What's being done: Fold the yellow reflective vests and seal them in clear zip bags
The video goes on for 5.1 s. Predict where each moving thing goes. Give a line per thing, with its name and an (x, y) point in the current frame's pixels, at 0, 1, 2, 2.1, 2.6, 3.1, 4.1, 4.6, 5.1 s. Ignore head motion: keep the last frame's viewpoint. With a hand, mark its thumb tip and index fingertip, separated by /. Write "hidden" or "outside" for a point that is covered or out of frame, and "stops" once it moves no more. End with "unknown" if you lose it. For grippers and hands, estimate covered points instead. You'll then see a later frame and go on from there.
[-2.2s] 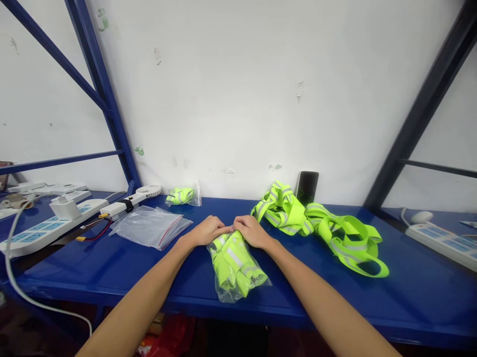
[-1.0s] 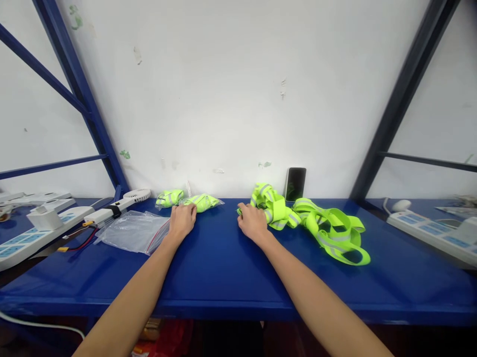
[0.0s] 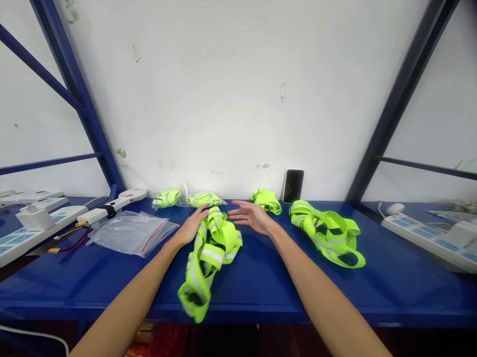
yellow reflective strap vest: (211, 254) (191, 257) (183, 252) (191, 248) (199, 252) (190, 266) (203, 281) (216, 280) (206, 266)
left hand: (208, 212)/(211, 205) (180, 197)/(198, 196) (188, 202)/(196, 215) (184, 200)/(192, 215) (216, 233)/(218, 210) (195, 218)/(205, 213) (208, 217)/(210, 217) (214, 232)/(220, 213) (213, 222)/(213, 206)
right hand: (239, 210)/(231, 207) (223, 243)/(215, 242) (217, 224)/(213, 216) (226, 214)/(225, 208) (224, 217)/(231, 198) (232, 236)/(216, 220) (223, 216)/(218, 210) (221, 233)/(228, 238) (232, 209)/(232, 208)

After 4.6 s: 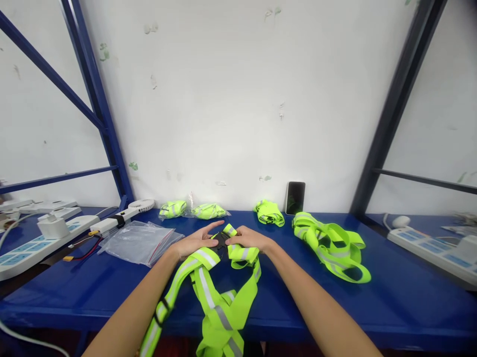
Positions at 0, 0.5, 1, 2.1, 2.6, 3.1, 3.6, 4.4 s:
yellow reflective strap vest: (220, 288) (211, 274) (223, 261) (221, 245) (221, 248) (215, 243) (226, 207) (229, 208)
left hand: (218, 241)/(224, 222) (217, 231)/(217, 215) (221, 223)/(219, 210) (208, 224)/(204, 211) (208, 221)/(209, 219) (187, 216)/(188, 213) (184, 182)/(177, 172) (212, 200)/(211, 196)
right hand: (225, 242)/(231, 247) (236, 218)/(235, 218) (244, 210)/(245, 207) (232, 218)/(230, 217) (235, 216)/(229, 213) (235, 213)/(233, 197) (265, 181)/(260, 181) (262, 163)/(252, 162)

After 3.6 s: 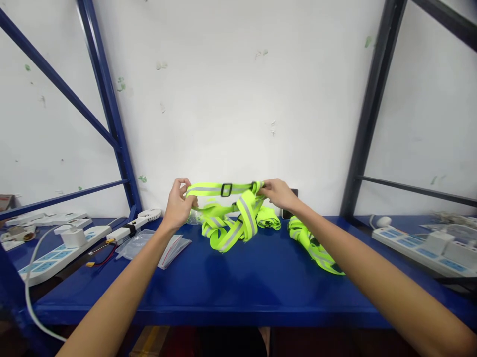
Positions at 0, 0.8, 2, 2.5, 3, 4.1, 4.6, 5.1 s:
yellow reflective strap vest: (230, 213) (232, 214) (228, 248) (228, 244) (231, 247) (231, 250) stops
left hand: (196, 194)/(190, 186) (217, 208)/(216, 205) (223, 224)/(226, 221) (219, 223)/(221, 219) (221, 230)/(227, 223) (220, 227)/(226, 217) (225, 223)/(225, 215) (218, 232)/(222, 223)
right hand: (261, 191)/(257, 190) (258, 178)/(250, 176) (242, 209)/(238, 203) (227, 227)/(223, 222) (242, 212)/(225, 219) (237, 220)/(235, 218) (238, 217)/(233, 222) unknown

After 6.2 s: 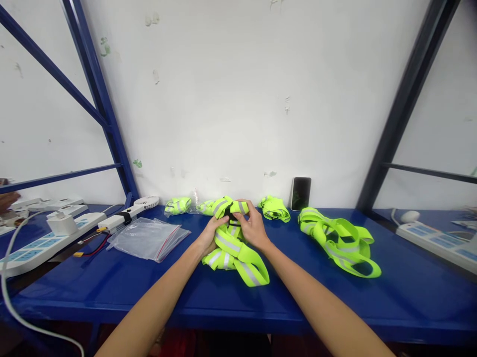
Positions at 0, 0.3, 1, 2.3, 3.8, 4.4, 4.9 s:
left hand: (229, 218)/(232, 211) (216, 207)/(236, 211) (221, 212)/(231, 213) (238, 237)/(241, 217) (224, 213)/(231, 213) (227, 216)/(230, 212) (236, 229)/(237, 216)
right hand: (237, 212)/(236, 203) (239, 219)/(231, 213) (226, 231)/(220, 209) (245, 206)/(244, 208) (234, 231)/(226, 216) (238, 211)/(242, 204) (242, 206)/(246, 213)

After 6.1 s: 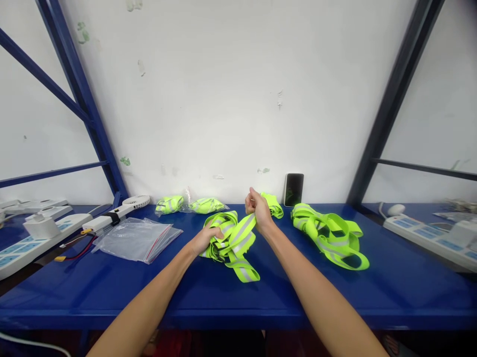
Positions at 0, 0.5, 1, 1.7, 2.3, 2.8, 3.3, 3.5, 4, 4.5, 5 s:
yellow reflective strap vest: (230, 241) (223, 226) (220, 222) (215, 235) (228, 224) (231, 223) (226, 229) (226, 244) (230, 239) (241, 225) (242, 228)
left hand: (222, 235)/(231, 222) (211, 215)/(215, 210) (214, 217)/(213, 217) (191, 206)/(215, 222) (225, 242)/(234, 236) (218, 216)/(223, 223) (204, 207)/(203, 197) (204, 206)/(206, 205) (222, 225)/(224, 231) (232, 227)/(231, 210) (236, 258)/(246, 240)
right hand: (252, 186)/(251, 205) (246, 201)/(240, 203) (233, 209)/(225, 201) (227, 214)/(221, 213) (238, 200)/(239, 198) (244, 202)/(247, 199) (234, 211)/(233, 204) (229, 218)/(225, 212) (235, 207)/(235, 204) (247, 206)/(246, 195) (248, 209)/(250, 203)

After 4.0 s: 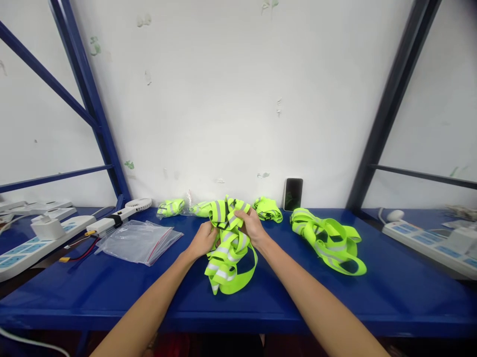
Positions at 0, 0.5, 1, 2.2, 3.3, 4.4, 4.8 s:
yellow reflective strap vest: (230, 242) (240, 228) (241, 231) (221, 214) (227, 227) (223, 233) (220, 236)
left hand: (222, 228)/(223, 234) (231, 231)/(231, 214) (235, 261)/(245, 243) (216, 222)/(219, 222) (223, 224)/(224, 220) (225, 222)/(230, 217) (221, 219)/(222, 216)
right hand: (235, 210)/(234, 208) (246, 210)/(246, 199) (247, 213)/(250, 207) (233, 221)/(233, 211) (237, 223)/(236, 219) (223, 238)/(224, 208) (220, 232)/(222, 211)

